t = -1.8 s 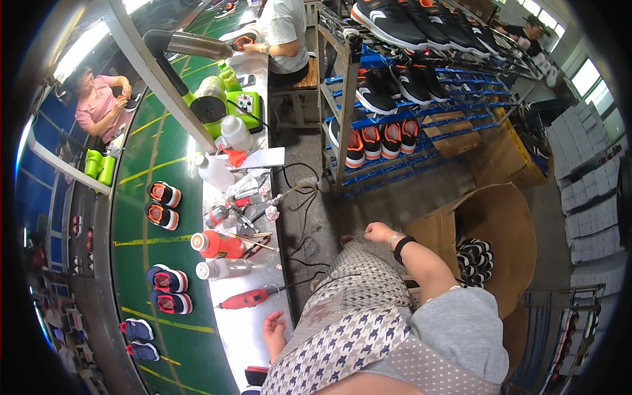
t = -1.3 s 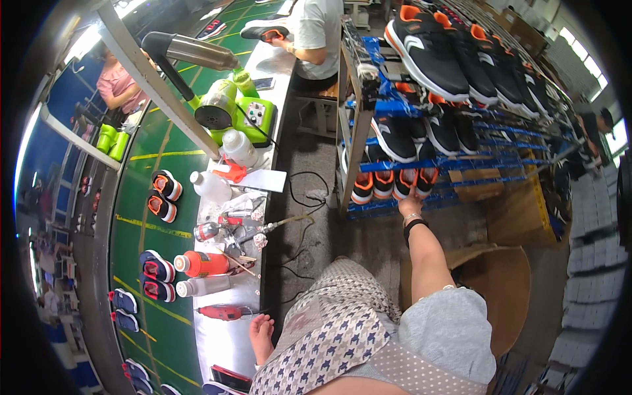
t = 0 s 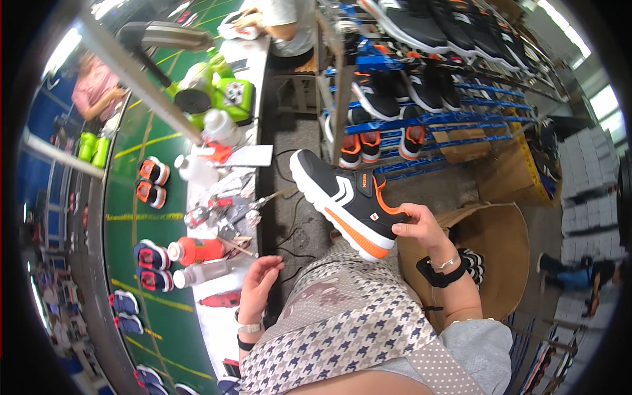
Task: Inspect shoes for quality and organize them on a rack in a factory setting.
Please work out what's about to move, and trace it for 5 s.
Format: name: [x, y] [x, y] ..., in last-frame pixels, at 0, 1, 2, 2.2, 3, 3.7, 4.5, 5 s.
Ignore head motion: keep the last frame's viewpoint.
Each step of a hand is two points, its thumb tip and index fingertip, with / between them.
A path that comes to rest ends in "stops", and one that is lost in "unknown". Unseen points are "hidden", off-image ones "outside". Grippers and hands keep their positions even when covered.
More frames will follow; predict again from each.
black sneaker with orange lining and white sole: [346, 202] [169, 319] [228, 313] [215, 165] [217, 73] [219, 63] [222, 207] [224, 257]
left hand: [275, 271]/[274, 258] [282, 311]/[241, 266] [230, 266]/[253, 252] [230, 288]/[243, 265] [223, 335]/[219, 309] [221, 337]/[220, 309] [229, 304]/[236, 286] [228, 301]/[234, 278]
right hand: [394, 228]/[391, 220] [310, 298]/[301, 276] [353, 251]/[324, 238] [299, 146]/[293, 124] [265, 75]/[268, 62] [254, 64]/[260, 58] [338, 208]/[301, 198] [333, 242]/[293, 229]

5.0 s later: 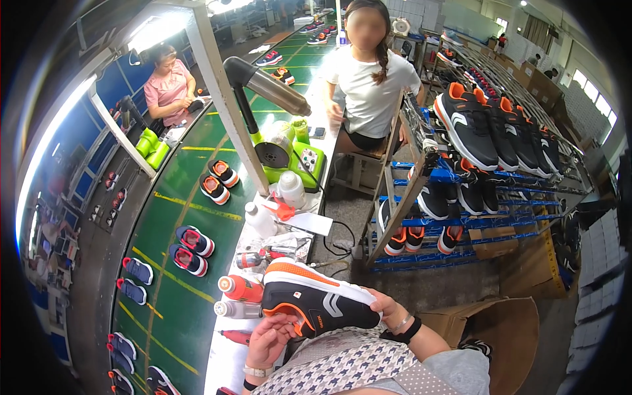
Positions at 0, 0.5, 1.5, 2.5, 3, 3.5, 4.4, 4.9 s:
black sneaker with orange lining and white sole: [318, 299] [318, 300] [316, 307] [323, 301] [326, 295] [309, 292] [282, 309] [281, 313]
left hand: [274, 331]/[283, 315] [271, 332]/[282, 314] [266, 337]/[283, 321] [278, 328]/[286, 318] [279, 324]/[285, 313] [264, 315]/[268, 309] [259, 316]/[226, 269] [261, 311]/[231, 271]
right hand: [372, 307]/[340, 290] [372, 308]/[339, 291] [374, 314]/[339, 293] [382, 309]/[347, 291] [385, 303]/[350, 288] [370, 296]/[333, 284] [339, 345]/[308, 300] [336, 349]/[307, 308]

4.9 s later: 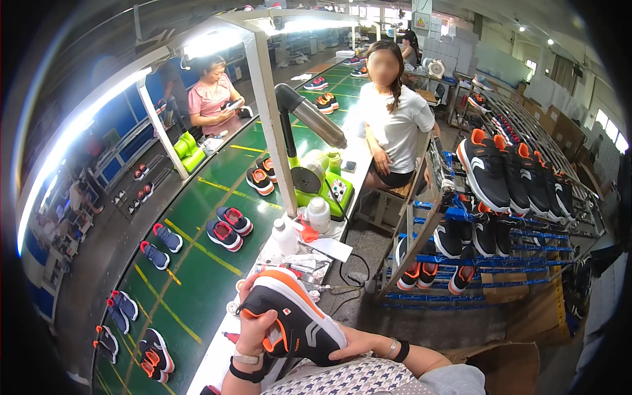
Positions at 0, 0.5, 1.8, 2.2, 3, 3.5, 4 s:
left hand: [276, 312]/[258, 276] [293, 309]/[275, 271] [287, 309]/[264, 275] [291, 317]/[265, 276] [291, 323]/[260, 279] [293, 324]/[261, 281] [300, 327]/[266, 283]
right hand: [330, 358]/[314, 320] [332, 306]/[319, 280] [305, 291]/[302, 275] [312, 296]/[306, 280] [309, 298]/[296, 291] [312, 297]/[298, 291] [317, 300]/[303, 292]

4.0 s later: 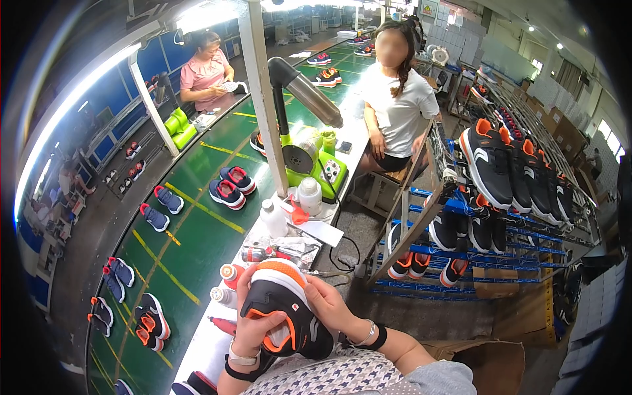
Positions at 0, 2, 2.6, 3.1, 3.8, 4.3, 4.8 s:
black sneaker with orange lining and white sole: [286, 310] [281, 327] [281, 330] [282, 331] [280, 337] [277, 341] [272, 350]
left hand: [287, 316]/[253, 267] [281, 335]/[247, 285] [281, 337]/[248, 288] [284, 342]/[250, 291] [280, 347]/[249, 298] [277, 350]/[247, 301] [275, 360]/[241, 306]
right hand: [306, 287]/[293, 277] [302, 304]/[288, 295] [301, 310]/[289, 293] [302, 310]/[287, 297] [301, 316]/[284, 305] [297, 322]/[282, 310] [292, 335]/[280, 317]

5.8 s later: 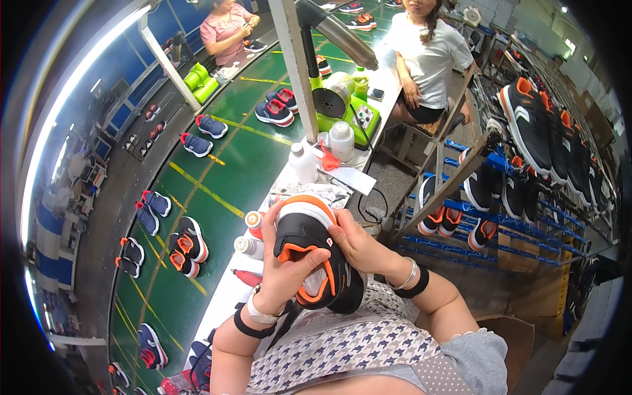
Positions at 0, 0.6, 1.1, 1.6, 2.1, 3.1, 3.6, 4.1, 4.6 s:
black sneaker with orange lining and white sole: [316, 253] [311, 260] [300, 258] [387, 208] [394, 136] [403, 141] [393, 126] [386, 133] [386, 130]
left hand: [327, 252]/[284, 204] [318, 266]/[277, 211] [297, 263]/[262, 206] [312, 264]/[299, 238] [294, 304]/[295, 293] [299, 320]/[317, 301] [324, 325]/[329, 301] [320, 321]/[332, 301] [320, 330]/[334, 305]
right hand: [331, 229]/[328, 218] [333, 225]/[319, 217] [343, 267]/[320, 237] [414, 239]/[391, 220] [406, 143]/[405, 131] [415, 143]/[414, 135] [406, 127]/[406, 120] [403, 139]/[404, 129] [403, 135]/[402, 124]

